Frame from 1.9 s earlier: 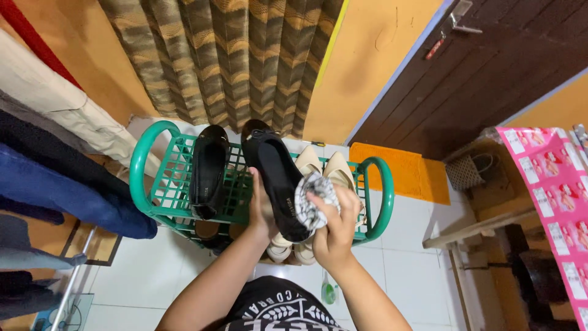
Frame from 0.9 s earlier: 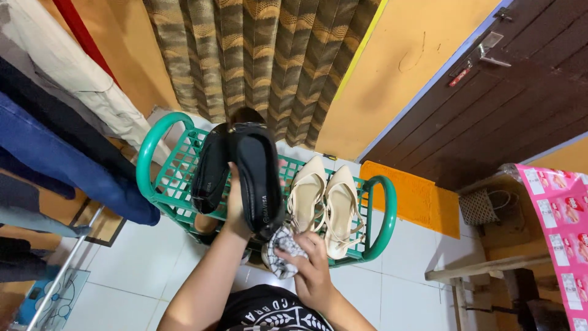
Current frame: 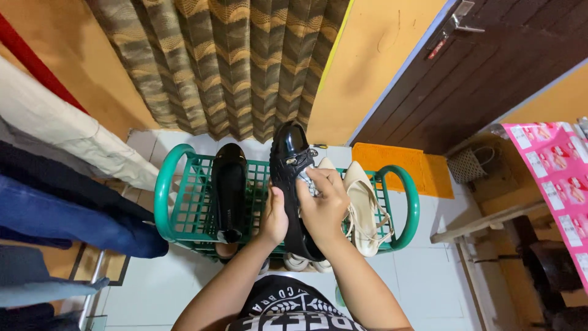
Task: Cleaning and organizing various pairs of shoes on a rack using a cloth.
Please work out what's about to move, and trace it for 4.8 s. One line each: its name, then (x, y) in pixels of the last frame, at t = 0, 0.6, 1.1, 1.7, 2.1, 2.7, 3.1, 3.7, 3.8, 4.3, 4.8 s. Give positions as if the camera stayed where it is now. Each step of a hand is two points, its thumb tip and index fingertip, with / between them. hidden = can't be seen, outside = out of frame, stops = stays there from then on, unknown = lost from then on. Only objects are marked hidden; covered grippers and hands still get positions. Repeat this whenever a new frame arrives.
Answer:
black ballet flat: (292, 188) (287, 185) (290, 184) (287, 182) (283, 178) (268, 172) (278, 180) (278, 183) (272, 179) (282, 184) (274, 179)
white checkered cloth: (310, 181) (297, 208) (298, 173) (299, 186) (299, 194) (274, 208) (281, 173) (288, 173) (282, 181) (288, 169) (282, 206)
left hand: (272, 189)/(278, 174) (265, 180)/(287, 175) (269, 176)/(287, 170) (260, 175)/(268, 159) (260, 170)/(276, 159) (241, 170)/(262, 158) (258, 177)/(278, 168) (260, 180)/(268, 164) (252, 177)/(268, 165) (260, 177)/(269, 164) (253, 173)/(263, 161)
right hand: (302, 182)/(308, 171) (298, 226)/(297, 212) (299, 190)/(299, 174) (299, 246)/(294, 241) (307, 213)/(303, 196) (289, 231)/(274, 219) (285, 193)/(284, 176) (289, 187)/(292, 180) (286, 198)/(287, 188) (290, 182)/(292, 164) (295, 226)/(283, 214)

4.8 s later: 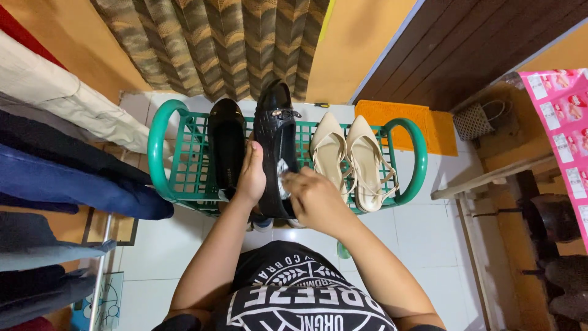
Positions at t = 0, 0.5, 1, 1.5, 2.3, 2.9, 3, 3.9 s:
black ballet flat: (276, 149) (280, 158) (243, 139) (245, 140) (278, 144) stops
black ballet flat: (227, 148) (227, 148) (227, 148) (227, 148) (222, 154) (229, 154) (230, 153) (281, 200)
white checkered cloth: (283, 177) (288, 211) (307, 205) (287, 220) (286, 198) (296, 197) (300, 192) (328, 157)
left hand: (253, 143)/(263, 129) (263, 146)/(269, 131) (235, 143)/(241, 132) (226, 141)/(252, 136) (225, 145)/(206, 136) (224, 156)/(212, 139) (224, 156)/(211, 139) (272, 193)/(268, 152)
right hand: (297, 197)/(285, 185) (288, 214)/(282, 205) (314, 211)/(293, 179) (291, 223)/(275, 195) (289, 200)/(288, 182) (297, 203)/(293, 173) (302, 196)/(301, 172) (334, 178)/(337, 155)

